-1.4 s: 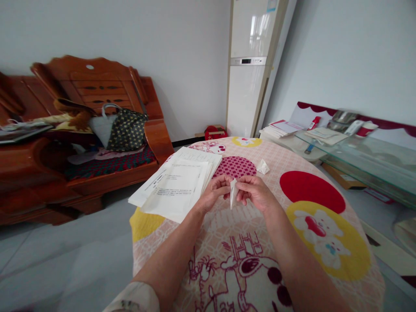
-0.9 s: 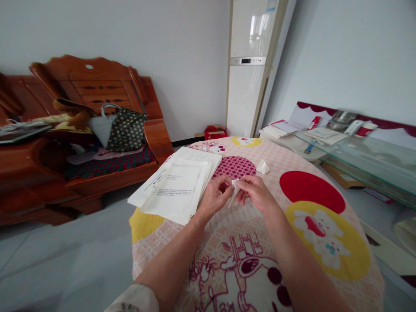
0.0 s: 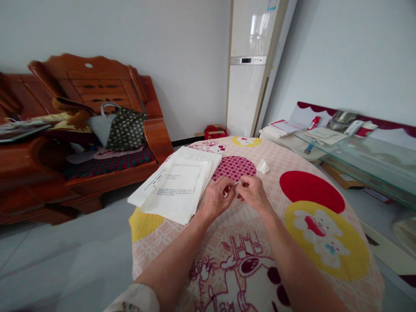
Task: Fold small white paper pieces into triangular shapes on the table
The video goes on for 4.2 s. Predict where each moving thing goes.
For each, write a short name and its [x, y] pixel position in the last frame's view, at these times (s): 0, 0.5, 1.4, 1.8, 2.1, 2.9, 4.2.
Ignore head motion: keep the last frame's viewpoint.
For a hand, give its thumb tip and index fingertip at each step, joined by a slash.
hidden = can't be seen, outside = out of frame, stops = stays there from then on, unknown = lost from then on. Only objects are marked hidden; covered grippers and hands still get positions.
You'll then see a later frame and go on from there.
small folded white paper: [236, 187] [235, 192] [233, 195] [232, 197] [236, 193] [236, 197] [238, 194]
left hand: [231, 188]/[233, 191] [234, 181]/[234, 186] [237, 184]/[231, 191] [238, 185]/[231, 192] [235, 187]/[228, 194] [234, 189]/[229, 193] [244, 195]/[237, 190]
right hand: [237, 187]/[243, 191] [238, 187]/[245, 193] [238, 182]/[238, 189] [236, 186]/[238, 190] [245, 180]/[247, 185] [242, 186]/[236, 179] [241, 184]/[241, 188]

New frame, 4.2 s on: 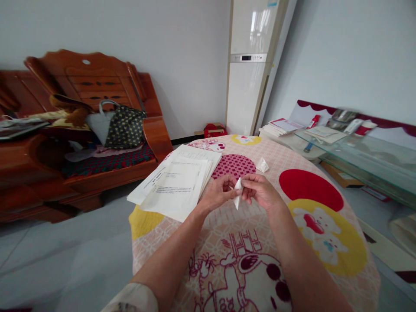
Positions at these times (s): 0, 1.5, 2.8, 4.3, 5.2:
left hand: [243, 193]/[237, 188] [237, 190]/[235, 193] [238, 184]/[235, 191] [237, 183]/[232, 191] [239, 188]/[235, 187]
right hand: [241, 182]/[240, 186] [241, 187]/[245, 189] [240, 183]/[242, 188] [246, 177]/[248, 182] [245, 179]/[245, 184]

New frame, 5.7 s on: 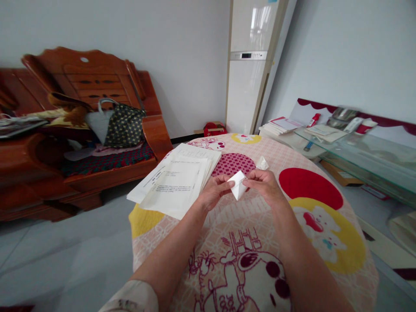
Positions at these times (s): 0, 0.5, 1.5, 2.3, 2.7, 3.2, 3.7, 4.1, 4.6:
small folded white paper: [238, 185] [237, 178] [241, 181] [246, 187] [245, 189] [240, 190] [240, 189] [238, 190] [232, 183]
left hand: [236, 183]/[230, 185] [235, 182]/[228, 181] [237, 182]/[230, 177] [239, 190]/[233, 187] [239, 190]/[230, 190] [239, 182]/[234, 186] [238, 182]/[236, 185] [235, 181]/[233, 186] [228, 176]/[226, 179]
right hand: [242, 182]/[247, 186] [243, 186]/[244, 184] [245, 178]/[250, 181] [247, 180]/[251, 182] [243, 181]/[247, 184] [239, 181]/[242, 184] [239, 181]/[241, 184] [237, 183]/[240, 186] [238, 184]/[238, 177]

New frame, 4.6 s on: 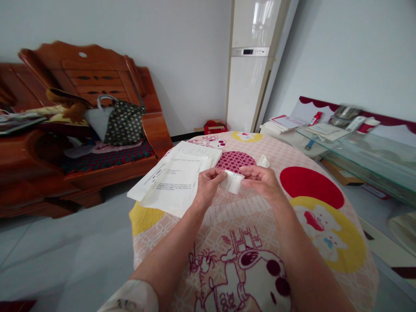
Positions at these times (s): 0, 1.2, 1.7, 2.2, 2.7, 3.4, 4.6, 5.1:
small folded white paper: [233, 181] [246, 183] [246, 181] [247, 181] [245, 181] [243, 182] [240, 193] [233, 184]
left hand: [229, 174]/[227, 177] [231, 172]/[234, 179] [242, 181]/[236, 185] [240, 181]/[234, 184] [238, 178]/[232, 183] [241, 178]/[239, 191] [239, 182]/[231, 189] [230, 173]/[224, 181]
right hand: [240, 182]/[239, 175] [249, 176]/[249, 178] [251, 175]/[251, 175] [252, 174]/[252, 174] [250, 173]/[250, 175] [247, 173]/[249, 176] [238, 182]/[239, 186] [237, 182]/[241, 190]

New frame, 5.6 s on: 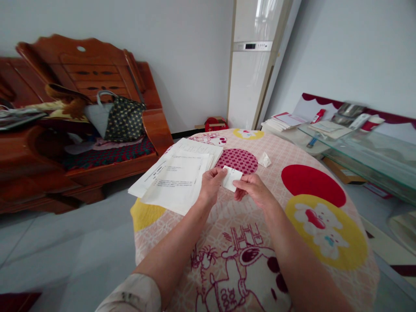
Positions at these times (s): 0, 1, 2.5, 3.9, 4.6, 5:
small folded white paper: [231, 179] [238, 174] [241, 206] stops
left hand: [229, 169]/[224, 178] [233, 177]/[229, 182] [232, 209]/[240, 207] [234, 201]/[232, 204] [230, 197]/[229, 204] [230, 200]/[229, 204]
right hand: [232, 184]/[235, 191] [240, 176]/[242, 181] unknown

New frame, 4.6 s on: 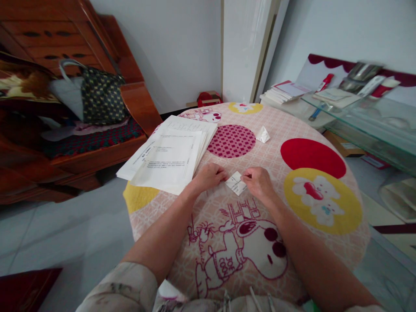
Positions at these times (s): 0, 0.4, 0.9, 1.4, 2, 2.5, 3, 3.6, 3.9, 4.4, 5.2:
right hand: [243, 177]/[242, 181] [242, 177]/[242, 181] [243, 177]/[243, 182] [251, 179]/[252, 184] [250, 182]/[251, 187] [251, 181]/[250, 186] [251, 180]/[251, 181] [252, 182]/[250, 181] [242, 178]/[238, 179] [238, 180]/[238, 182] [231, 179]/[237, 180]

